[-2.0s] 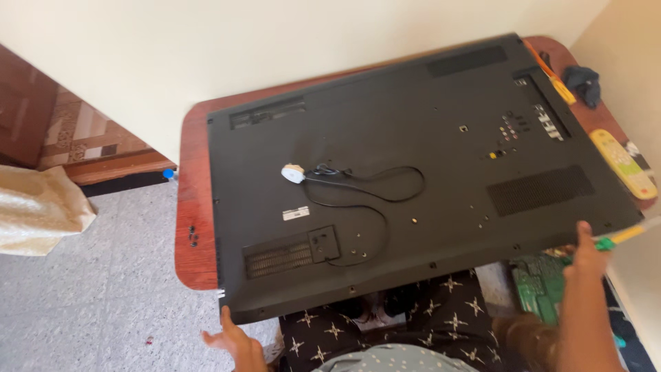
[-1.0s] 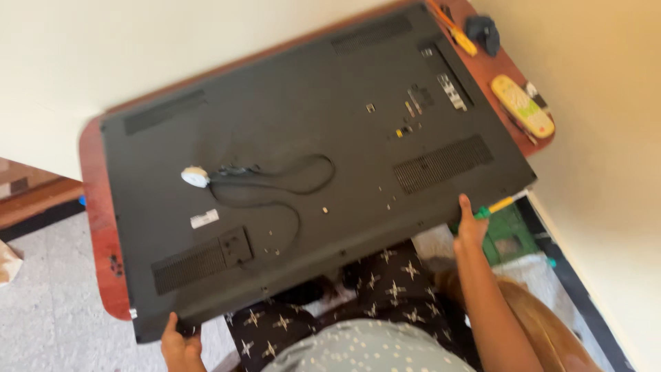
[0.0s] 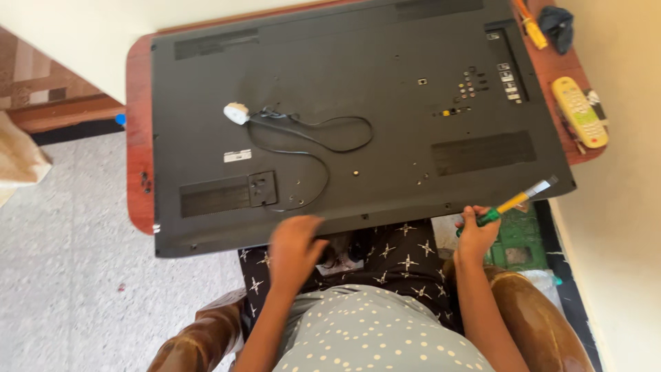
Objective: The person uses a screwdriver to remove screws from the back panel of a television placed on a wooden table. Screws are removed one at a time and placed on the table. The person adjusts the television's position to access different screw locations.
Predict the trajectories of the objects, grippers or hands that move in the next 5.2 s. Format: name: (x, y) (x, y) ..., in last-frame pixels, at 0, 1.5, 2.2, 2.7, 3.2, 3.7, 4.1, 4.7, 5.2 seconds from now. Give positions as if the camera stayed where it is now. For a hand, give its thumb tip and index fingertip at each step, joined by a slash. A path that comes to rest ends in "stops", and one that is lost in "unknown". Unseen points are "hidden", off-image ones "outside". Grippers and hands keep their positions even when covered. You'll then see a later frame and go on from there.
black flat-screen television: (351, 124) (334, 131) (334, 132) (336, 132) (338, 132) (341, 131) (341, 131) (351, 123) (363, 127)
green and yellow screwdriver: (500, 210) (324, 217) (324, 228) (324, 228) (325, 229) (358, 229) (359, 228) (365, 235) (227, 252)
left hand: (320, 245)/(312, 222) (336, 214)/(349, 210) (340, 226)/(349, 221) (341, 224)/(349, 221) (343, 228)/(348, 220) (367, 231)/(376, 205) (370, 231)/(377, 206) (368, 230)/(378, 216) (241, 245)/(227, 234)
right hand: (468, 208)/(479, 209) (569, 180)/(571, 183) (545, 189)/(545, 188) (539, 196)/(541, 194) (526, 201)/(539, 199) (478, 216)/(480, 209) (471, 212)/(469, 214) (459, 218)/(456, 220) (443, 211)/(441, 213)

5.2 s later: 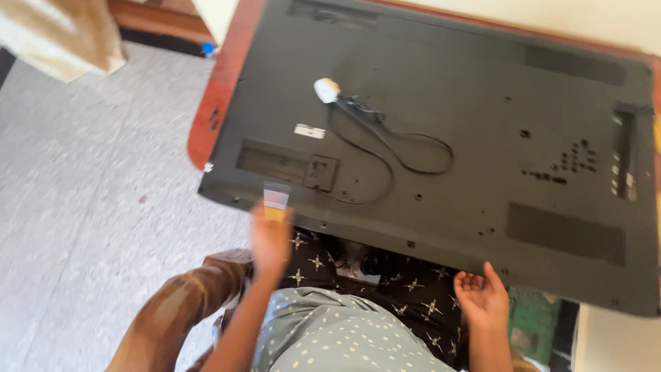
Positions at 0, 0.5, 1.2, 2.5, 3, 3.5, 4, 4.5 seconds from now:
black flat-screen television: (439, 150) (442, 150) (439, 150) (423, 140) (444, 137) stops
green and yellow screwdriver: (274, 217) (243, 234) (218, 218) (220, 228) (262, 200) (303, 93) outside outside
left hand: (289, 216)/(280, 201) (248, 214)/(249, 215) (236, 202)/(228, 206) (235, 208)/(234, 219) (244, 180)/(263, 184) (214, 154)/(212, 148) (209, 128)/(215, 139) (209, 127)/(216, 141)
right hand: (489, 267)/(485, 267) (488, 270)/(486, 264) (482, 274)/(483, 269) (498, 276)/(482, 284) (388, 232)/(386, 206) (325, 97)/(322, 92) outside outside

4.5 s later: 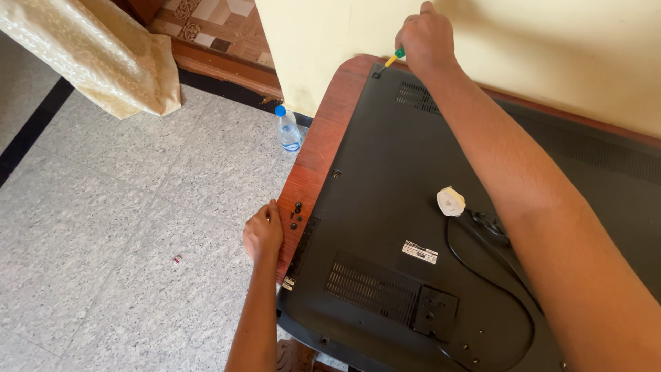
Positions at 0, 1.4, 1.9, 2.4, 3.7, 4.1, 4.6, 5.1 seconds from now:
green and yellow screwdriver: (399, 54) (389, 56) (395, 59) (389, 60) (388, 60) (388, 59) (384, 67) (404, 67)
right hand: (408, 47)/(401, 46) (391, 51)/(397, 44) (403, 45)/(406, 43) (393, 45)/(394, 41) (388, 51)/(390, 42) (398, 54)/(387, 57) (389, 64)/(389, 52) (412, 65)/(413, 58)

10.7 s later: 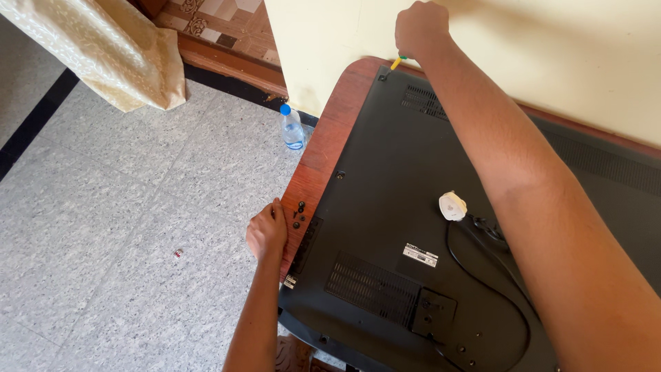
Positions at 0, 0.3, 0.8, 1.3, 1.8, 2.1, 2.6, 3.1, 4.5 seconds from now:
green and yellow screwdriver: (401, 57) (399, 57) (398, 58) (398, 58) (396, 57) (396, 58) (397, 56) (394, 57) (534, 149)
left hand: (276, 202)/(276, 215) (276, 202)/(276, 215) (275, 202)/(277, 215) (275, 202)/(277, 217) (275, 202)/(276, 215) (274, 203)/(276, 217) (274, 202)/(275, 212) (274, 202)/(275, 214) (357, 83)/(355, 86)
right hand: (408, 45)/(414, 39) (408, 43)/(412, 39) (406, 41)/(409, 38) (406, 42)/(409, 41) (406, 44)/(409, 43) (404, 46)/(406, 44) (403, 48)/(407, 37) (399, 42)/(398, 35) (527, 160)/(540, 145)

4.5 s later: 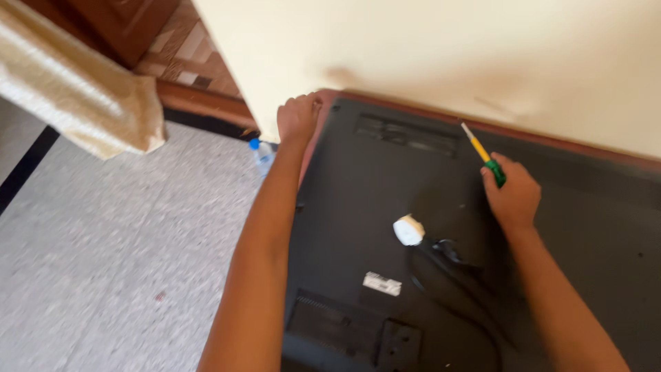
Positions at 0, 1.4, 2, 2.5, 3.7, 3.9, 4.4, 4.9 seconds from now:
green and yellow screwdriver: (485, 156) (480, 160) (481, 160) (480, 159) (483, 159) (483, 159) (482, 160) (452, 125)
left hand: (318, 105)/(317, 108) (320, 101)/(318, 105) (313, 95)/(310, 98) (319, 102)/(316, 103) (324, 101)/(319, 101) (323, 102)/(318, 100) (323, 97)/(316, 94) (340, 185)/(326, 164)
right hand: (481, 168)/(491, 153) (480, 171)/(488, 157) (480, 171)/(489, 158) (480, 170)/(488, 157) (482, 169)/(490, 156) (482, 170)/(490, 156) (480, 171)/(489, 158) (459, 144)/(460, 123)

